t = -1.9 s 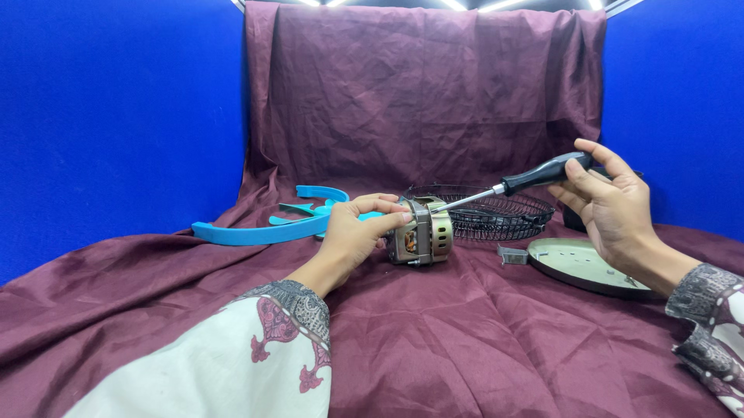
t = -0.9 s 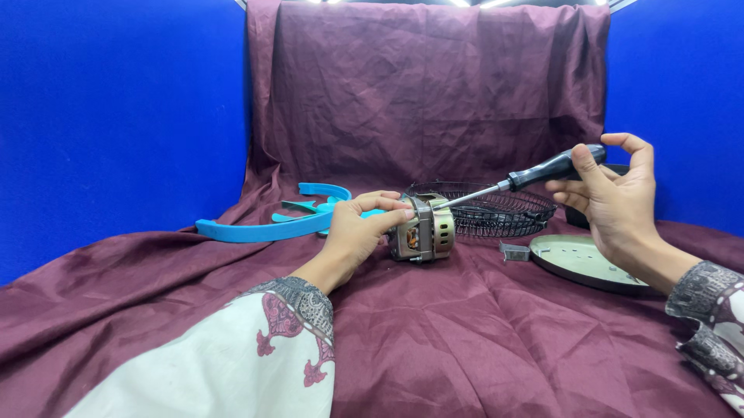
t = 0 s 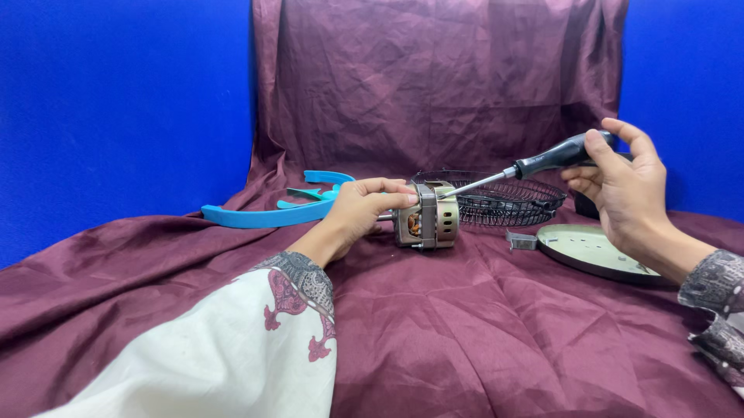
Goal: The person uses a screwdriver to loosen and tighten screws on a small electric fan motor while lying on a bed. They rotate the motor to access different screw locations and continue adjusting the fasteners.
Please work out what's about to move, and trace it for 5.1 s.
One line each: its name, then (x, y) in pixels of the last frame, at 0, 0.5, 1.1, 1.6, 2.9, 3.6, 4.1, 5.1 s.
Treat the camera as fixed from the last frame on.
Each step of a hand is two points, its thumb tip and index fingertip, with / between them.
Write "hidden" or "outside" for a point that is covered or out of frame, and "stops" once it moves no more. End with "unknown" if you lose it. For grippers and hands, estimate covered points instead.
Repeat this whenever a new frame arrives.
black-handled screwdriver: (534, 166) (489, 202) (535, 190) (530, 193) (535, 176) (537, 172) (533, 168) (541, 168)
right hand: (596, 135)/(600, 122) (554, 160)/(534, 158) (596, 171)/(568, 188) (590, 172)/(559, 187) (607, 153)/(586, 148) (599, 142)/(605, 149) (600, 142)/(610, 129) (594, 139)/(612, 130)

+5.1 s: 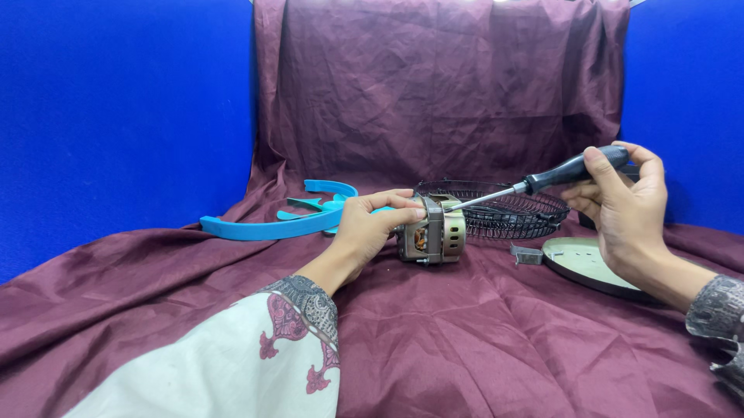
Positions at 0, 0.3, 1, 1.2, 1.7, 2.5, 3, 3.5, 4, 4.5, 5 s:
black-handled screwdriver: (543, 180) (534, 182) (535, 181) (540, 180) (537, 173) (522, 169) (529, 172) (529, 166) (528, 176) (530, 172) (534, 173)
left hand: (418, 213)/(420, 210) (415, 209)/(417, 208) (418, 211)/(421, 206) (419, 211)/(422, 205) (418, 208)/(420, 204) (425, 202)/(420, 196) stops
right hand: (595, 151)/(613, 142) (594, 162)/(582, 165) (596, 153)/(580, 167) (603, 152)/(610, 153) (604, 148)/(600, 143) (560, 152)/(573, 136) (572, 153)/(590, 136) (573, 155)/(596, 130) (564, 152)/(593, 148) (575, 145)/(590, 140) (580, 148)/(595, 136)

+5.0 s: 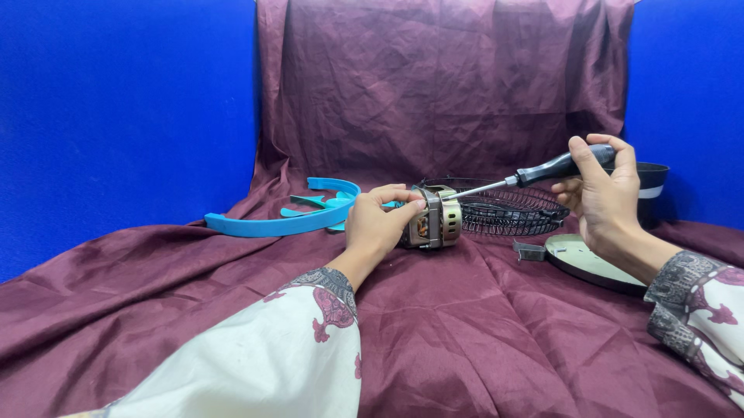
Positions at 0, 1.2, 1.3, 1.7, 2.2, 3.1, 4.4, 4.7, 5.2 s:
right hand: (579, 149)/(594, 138) (581, 149)/(571, 156) (580, 151)/(586, 153) (577, 153)/(586, 167) (589, 152)/(567, 146) (582, 146)/(573, 138) (589, 142)/(580, 129) (593, 135)/(579, 134) (585, 141)/(588, 133)

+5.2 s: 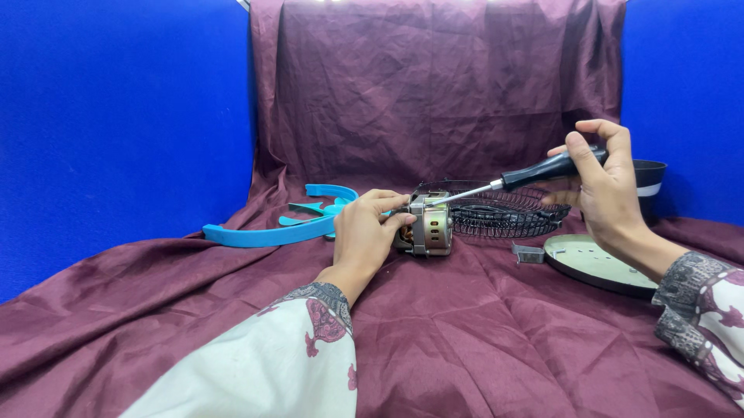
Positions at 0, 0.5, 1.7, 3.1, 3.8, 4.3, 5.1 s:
black-handled screwdriver: (520, 178) (520, 190) (514, 206) (582, 234) (557, 204) (489, 192) (460, 195)
metal fan motor: (422, 226) (421, 226) (420, 225) (423, 223) (434, 229) (435, 226) (439, 223)
left hand: (410, 217)/(408, 197) (406, 216)/(403, 195) (404, 213)/(404, 192) (462, 265)/(402, 182) (469, 247)/(417, 192) (474, 234)/(387, 189) (474, 246)/(396, 175)
right hand: (578, 140)/(580, 131) (558, 189)/(558, 185) (533, 231)/(517, 201) (560, 261)/(560, 258) (545, 226)/(542, 221) (478, 216)/(466, 208) (449, 218)/(444, 202)

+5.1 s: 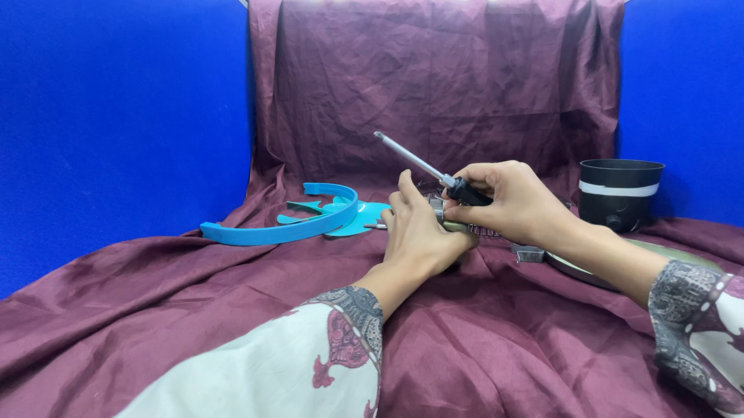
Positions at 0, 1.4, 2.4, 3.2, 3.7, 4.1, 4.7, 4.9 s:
black-handled screwdriver: (460, 190) (485, 212) (611, 214) (584, 216) (568, 199) (546, 175) (487, 192) (486, 205)
metal fan motor: (439, 218) (442, 231) (446, 237) (440, 234) (443, 236) (424, 230) stops
left hand: (475, 242)/(397, 171) (443, 258)/(425, 202) (410, 244)/(483, 217) (426, 263)/(469, 203) (433, 262)/(471, 217) (444, 247)/(427, 190) (450, 247)/(433, 197) (453, 244)/(437, 195)
right hand: (450, 214)/(445, 197) (452, 242)/(444, 215) (581, 254)/(610, 232) (557, 246)/(582, 231) (533, 221)/(561, 214) (504, 198)/(536, 191) (455, 208)/(470, 204) (457, 210)/(450, 198)

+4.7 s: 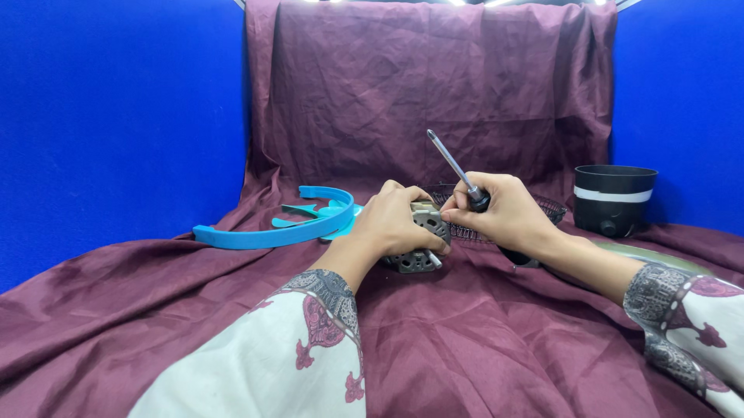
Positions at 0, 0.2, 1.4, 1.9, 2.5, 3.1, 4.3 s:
black-handled screwdriver: (479, 200) (477, 213) (480, 210) (480, 211) (478, 210) (482, 213) (491, 216)
right hand: (447, 215)/(462, 212) (449, 217)/(442, 205) (445, 220)/(442, 218) (446, 219)/(441, 213) (441, 217)/(438, 212) (451, 224)/(447, 218) (466, 228)/(459, 227)

